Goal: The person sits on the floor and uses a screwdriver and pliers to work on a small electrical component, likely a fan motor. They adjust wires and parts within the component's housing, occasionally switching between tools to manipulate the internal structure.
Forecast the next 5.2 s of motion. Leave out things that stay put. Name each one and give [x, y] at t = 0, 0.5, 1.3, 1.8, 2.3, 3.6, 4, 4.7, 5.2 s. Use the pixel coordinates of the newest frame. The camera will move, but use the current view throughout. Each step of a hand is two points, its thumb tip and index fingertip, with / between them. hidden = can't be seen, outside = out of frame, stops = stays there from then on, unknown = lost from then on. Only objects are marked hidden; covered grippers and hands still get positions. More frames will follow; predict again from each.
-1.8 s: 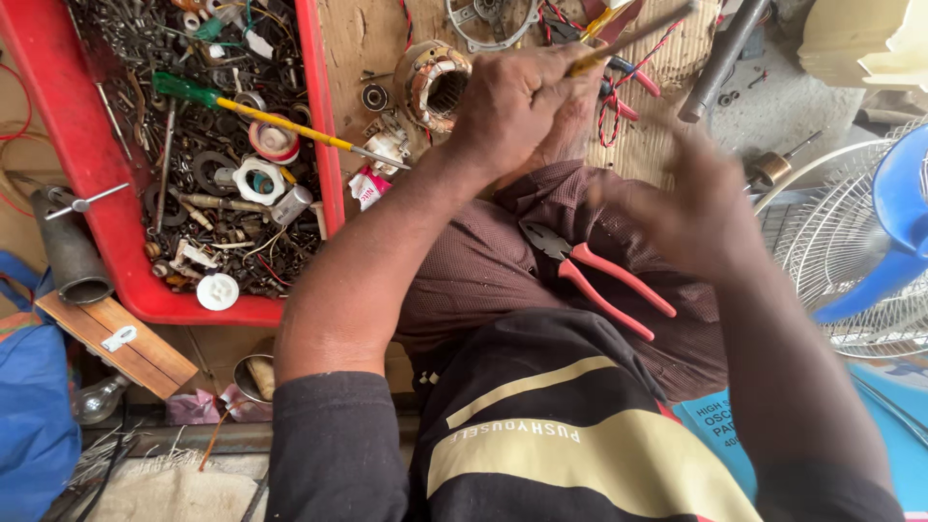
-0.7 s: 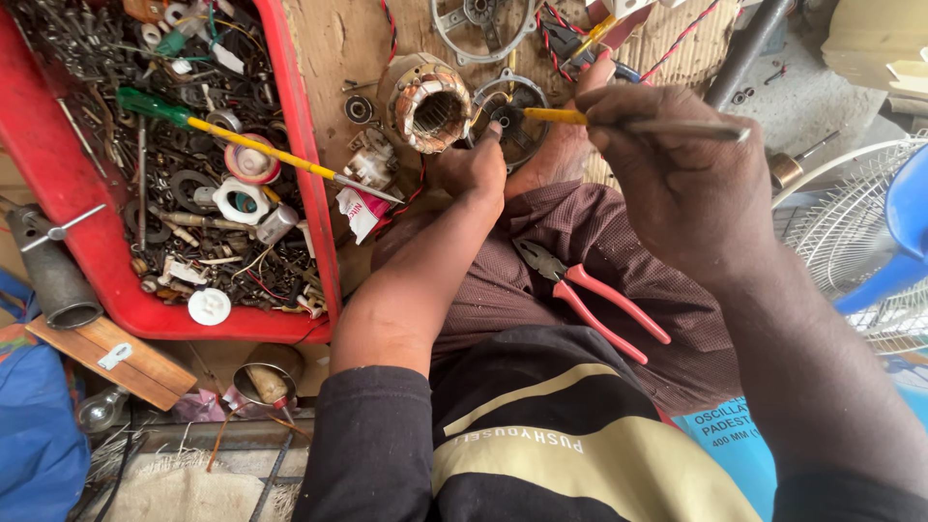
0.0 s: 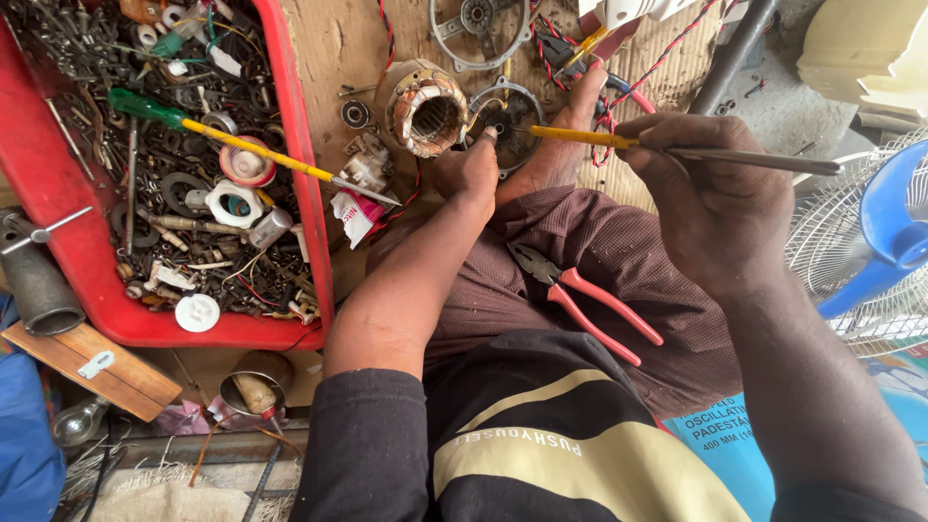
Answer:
handleless screwdriver shaft with yellow sleeve: [638, 144] [601, 145] [578, 145] [601, 174] [602, 164] [597, 147] [621, 139] [619, 158] [615, 180]
right hand: [635, 157]/[655, 145] [611, 155]/[628, 145] [589, 135]/[603, 137] [558, 153]/[563, 137] [570, 140]/[568, 131] [558, 125]/[558, 124] [569, 123]/[568, 122] [584, 144]/[581, 141] [590, 167]/[586, 159]

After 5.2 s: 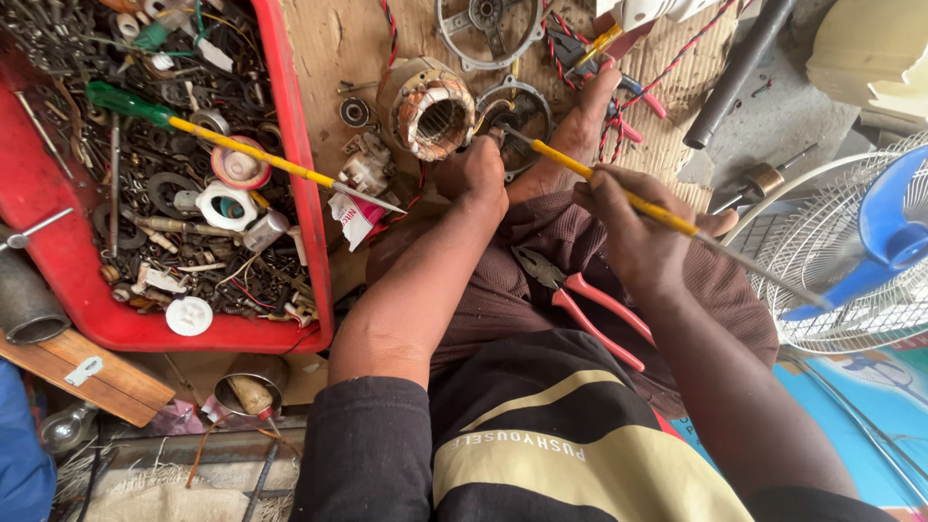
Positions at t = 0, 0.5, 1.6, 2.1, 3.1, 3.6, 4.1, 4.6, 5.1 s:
handleless screwdriver shaft with yellow sleeve: [638, 203] [636, 160] [654, 139] [660, 157] [598, 185] [568, 199] stops
green-handled screwdriver with yellow shaft: [239, 146] [239, 146] [239, 146] [239, 146] [239, 146] [239, 146] [286, 140] [872, 107] [671, 109]
round metal motor end housing: [513, 123] [514, 131] [510, 124] [513, 127] [509, 122] [520, 126] [532, 117] [519, 116] [519, 117]
left hand: [494, 135]/[486, 153] [498, 137]/[491, 153] [489, 135]/[470, 136] [492, 132]/[476, 130] [484, 126]/[480, 134] [497, 137]/[479, 139] [507, 123]/[478, 131] [497, 118]/[486, 119] [496, 121]/[486, 123]
right hand: [603, 180]/[598, 170] [579, 141]/[578, 140] [585, 124]/[582, 121] [596, 135]/[593, 132] [737, 228]/[722, 214] [397, 248]/[394, 201] [510, 288]/[493, 261] [674, 118]/[704, 39] [738, 114]/[790, 79]

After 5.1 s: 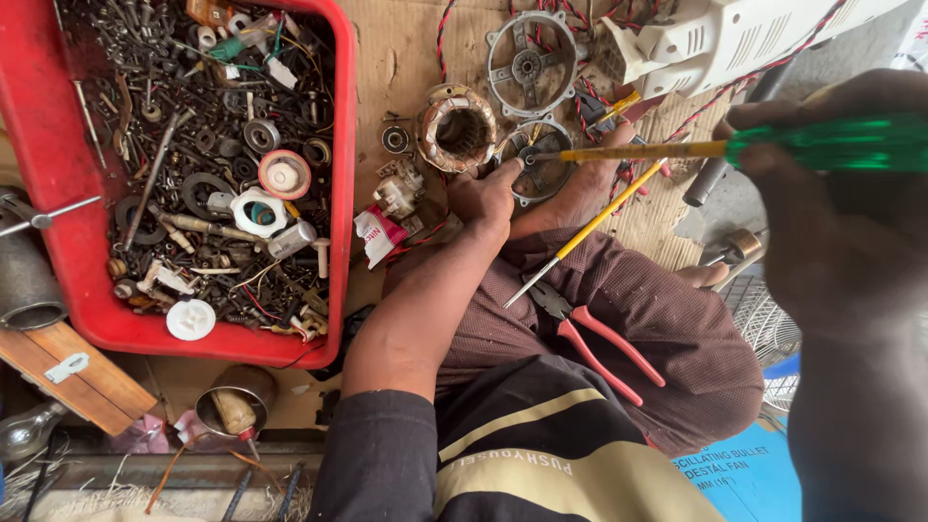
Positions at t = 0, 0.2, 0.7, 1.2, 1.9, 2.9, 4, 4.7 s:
green-handled screwdriver with yellow shaft: [718, 149] [707, 144] [701, 142] [657, 141] [711, 132] [657, 131] [675, 126] [654, 160]
left hand: [515, 161]/[504, 162] [516, 161]/[505, 160] [516, 161]/[504, 159] [516, 158]/[500, 158] [518, 158]/[496, 151] stops
right hand: [765, 162]/[812, 136] [744, 153]/[827, 110] [732, 150]/[843, 112] [672, 145]/[769, 108] [720, 134]/[855, 87] [679, 144]/[783, 100] [709, 145]/[802, 101] [666, 172]/[752, 149]

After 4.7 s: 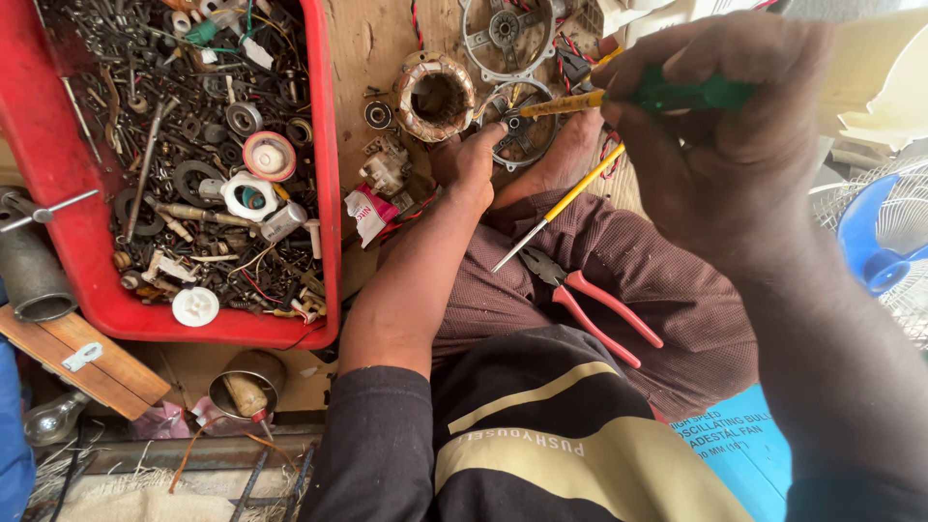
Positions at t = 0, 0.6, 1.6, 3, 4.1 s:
green-handled screwdriver with yellow shaft: [616, 96] [646, 99] [632, 91] [585, 110] [599, 81]
left hand: [500, 122]/[483, 113] [674, 134]/[673, 74] [676, 94]/[643, 123] [528, 143]/[517, 129] [534, 145]/[519, 119]
right hand: [628, 106]/[703, 63] [620, 141]/[687, 69] unknown

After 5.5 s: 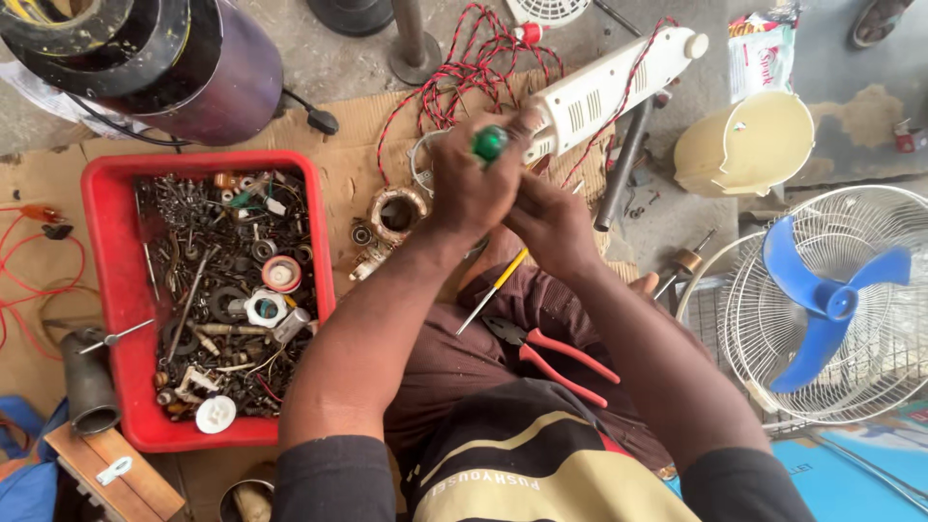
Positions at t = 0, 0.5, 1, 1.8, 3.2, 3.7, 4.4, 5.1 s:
handleless screwdriver shaft with yellow sleeve: [513, 265] [524, 253] [584, 252] [551, 283] [429, 216] [454, 269] [485, 333] [468, 250]
green-handled screwdriver with yellow shaft: [489, 145] [498, 131] [472, 145] [435, 166] stops
red-handled pliers: [544, 354] [544, 354] [544, 354] [544, 354] [541, 343] [639, 325] [614, 237] [658, 207]
left hand: [530, 116]/[520, 136] [527, 117]/[516, 137] [528, 136]/[518, 113] [482, 327]/[463, 259] [444, 211]/[452, 220] [463, 211]/[470, 217] [386, 429]/[439, 399] [511, 228]/[518, 214]
right hand: [508, 214]/[513, 192] [524, 243]/[530, 228] [588, 246]/[587, 240] [532, 312]/[511, 288] [546, 373]/[541, 323] [627, 381]/[612, 350] [595, 281]/[587, 235] [614, 279]/[615, 210]

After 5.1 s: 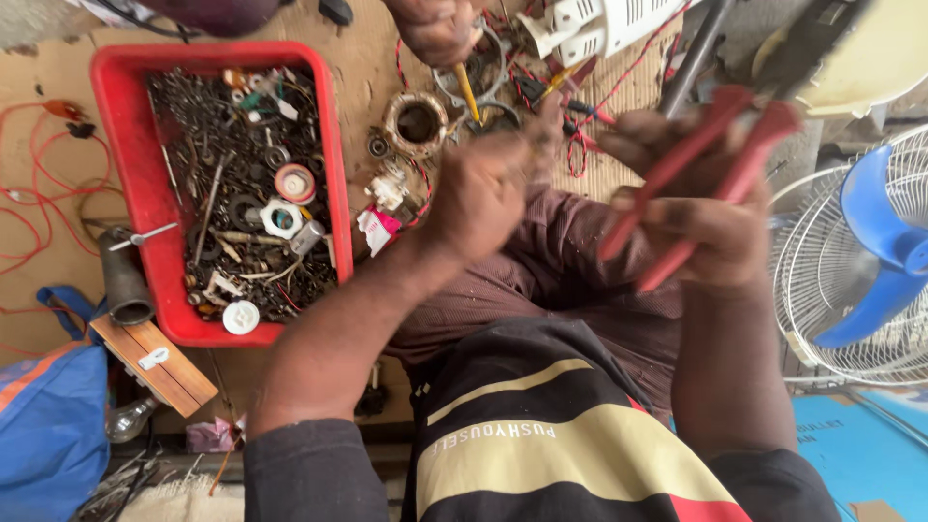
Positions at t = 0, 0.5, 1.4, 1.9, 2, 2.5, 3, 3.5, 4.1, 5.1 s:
handleless screwdriver shaft with yellow sleeve: [496, 174] [487, 98] hidden hidden hidden [498, 75] [499, 74] [551, 76] [559, 90] [481, 128]
red-handled pliers: [732, 138] [700, 219] [692, 242] [649, 263] [665, 248] [668, 219] [666, 218] [693, 76] [672, 57] [666, 199]
left hand: [544, 154]/[554, 137] [512, 107]/[516, 102] [498, 104]/[504, 88] [511, 108]/[517, 95] [516, 98]/[519, 82] [511, 93]/[521, 82] [510, 90]/[522, 83] [537, 92]/[548, 98] [547, 96]/[561, 102] [494, 112]/[504, 99]
right hand: [662, 224]/[677, 138] [659, 270]/[666, 220] [628, 272]/[624, 237] [613, 273]/[607, 269] [622, 276]/[612, 279] [642, 263]/[635, 220] [642, 263]/[634, 222] [651, 189]/[699, 60] [624, 160]/[628, 48] [603, 258]/[620, 181]

